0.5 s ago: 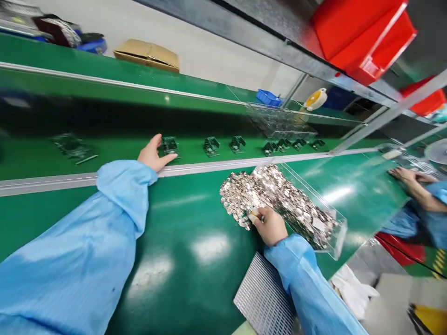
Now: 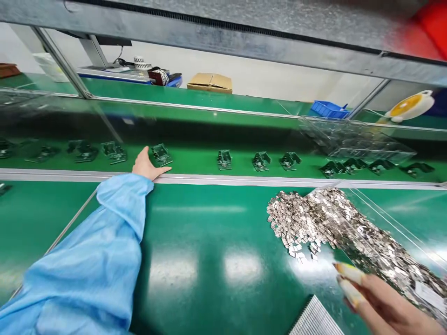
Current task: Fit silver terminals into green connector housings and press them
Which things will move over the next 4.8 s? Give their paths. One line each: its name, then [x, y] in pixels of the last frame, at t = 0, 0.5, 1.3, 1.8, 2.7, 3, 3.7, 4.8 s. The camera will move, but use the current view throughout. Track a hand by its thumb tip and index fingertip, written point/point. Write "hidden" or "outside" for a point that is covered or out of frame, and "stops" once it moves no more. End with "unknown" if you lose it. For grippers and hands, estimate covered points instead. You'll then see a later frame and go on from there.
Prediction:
green connector housing: [160, 154] [230, 210] outside outside outside outside outside outside
left hand: [167, 168]/[148, 150] [236, 225]/[225, 204] outside outside outside outside outside outside

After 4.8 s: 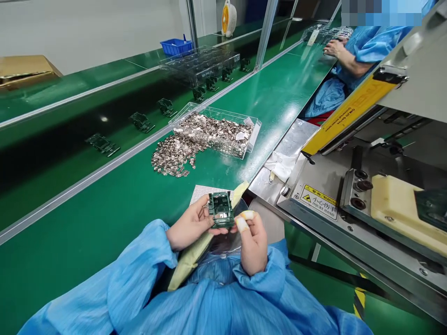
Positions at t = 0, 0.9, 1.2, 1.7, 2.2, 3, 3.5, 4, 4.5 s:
green connector housing: [221, 209] [208, 189] [208, 192] [208, 198] [210, 199] [215, 205] [290, 244] outside outside
green connector housing: [433, 207] [433, 207] [433, 207] [433, 207] [433, 207] [433, 207] [433, 207] outside [266, 207]
small silver terminal: [221, 217] [211, 194] [210, 196] [210, 198] [209, 199] hidden hidden hidden hidden
left hand: [226, 219]/[225, 203] [211, 195]/[207, 185] [211, 196]/[206, 187] [209, 198]/[206, 190] [208, 202]/[207, 190] [209, 208]/[211, 196] [264, 237]/[279, 211] outside [286, 220]/[283, 193]
right hand: [238, 219]/[238, 220] [228, 222]/[227, 236] [229, 229]/[228, 242] [241, 225]/[240, 227] [226, 206]/[224, 202] [215, 205]/[218, 192] [307, 286]/[301, 221] outside outside

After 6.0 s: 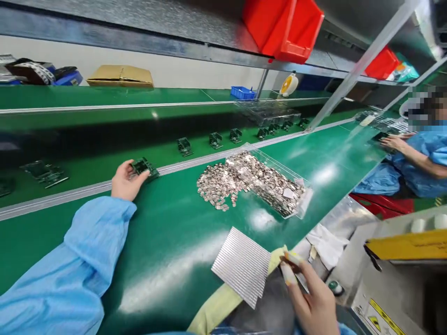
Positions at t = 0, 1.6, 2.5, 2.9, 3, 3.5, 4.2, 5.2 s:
green connector housing: [143, 169] [156, 151] stops
green connector housing: [44, 173] [81, 168] [243, 255] [236, 256] [236, 258] [239, 263] [238, 268] [248, 305]
small silver terminal: hidden [236, 196] [253, 280] [236, 283] [250, 282] hidden hidden hidden
left hand: [151, 171]/[136, 160] [115, 183]/[90, 178] [248, 275]/[238, 241] [242, 274]/[233, 243] [241, 275]/[233, 243] [238, 279]/[237, 249] [235, 270]/[235, 252] [243, 306]/[242, 277]
right hand: [287, 276]/[284, 260] [241, 200]/[237, 201] [256, 294]/[257, 272] [243, 296]/[237, 293] [251, 293]/[249, 288] [244, 281]/[242, 274] [241, 279]/[240, 270] [252, 301]/[258, 304]

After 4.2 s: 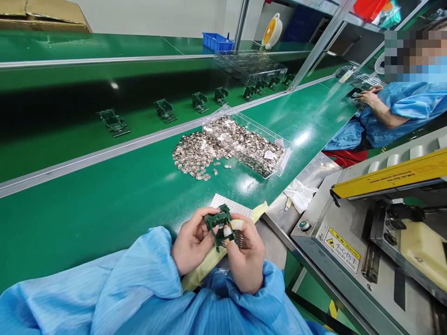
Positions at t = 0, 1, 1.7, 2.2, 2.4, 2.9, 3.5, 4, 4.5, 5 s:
green connector housing: [222, 227] [228, 249] [240, 204] [239, 202] [237, 202] [244, 218] [250, 224] [253, 237] [291, 273] outside
small silver terminal: hidden hidden [240, 206] [239, 207] [238, 207] [244, 218] hidden hidden [290, 278] hidden
left hand: [221, 229]/[220, 214] [230, 255]/[228, 234] [244, 210]/[237, 194] [244, 208]/[235, 193] [242, 211]/[234, 194] [241, 222]/[242, 206] [243, 228]/[247, 214] [254, 241]/[252, 223] [293, 283]/[293, 252] outside
right hand: [227, 235]/[225, 228] [237, 250]/[243, 251] [244, 243]/[238, 252] [241, 250]/[238, 252] [254, 250]/[254, 245] [260, 233]/[258, 230] [246, 228]/[250, 220] [247, 234]/[258, 218] [288, 306]/[305, 247] outside

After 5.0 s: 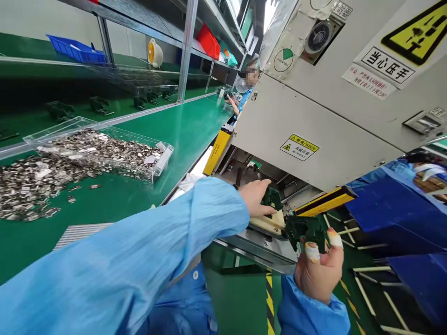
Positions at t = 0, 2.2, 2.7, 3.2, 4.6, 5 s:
green connector housing: [271, 198] outside outside stops
left hand: [275, 213]/[272, 184] outside unknown
right hand: [308, 236]/[329, 226] [110, 178]/[116, 178] unknown

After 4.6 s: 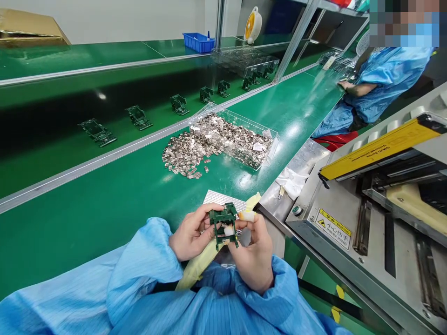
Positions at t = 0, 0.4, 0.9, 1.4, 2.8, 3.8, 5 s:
green connector housing: [224, 224] [223, 223] [221, 226] [234, 238] [237, 199] [240, 208] outside
left hand: [221, 229]/[224, 211] [221, 227]/[222, 211] [220, 233]/[222, 215] [232, 240]/[229, 221] [239, 206]/[234, 191] [236, 213]/[238, 197] [411, 270]/[432, 240]
right hand: [230, 230]/[236, 225] [227, 225]/[236, 214] [221, 228]/[235, 219] [247, 237]/[252, 231] [246, 242]/[242, 238] [244, 214]/[240, 211] outside

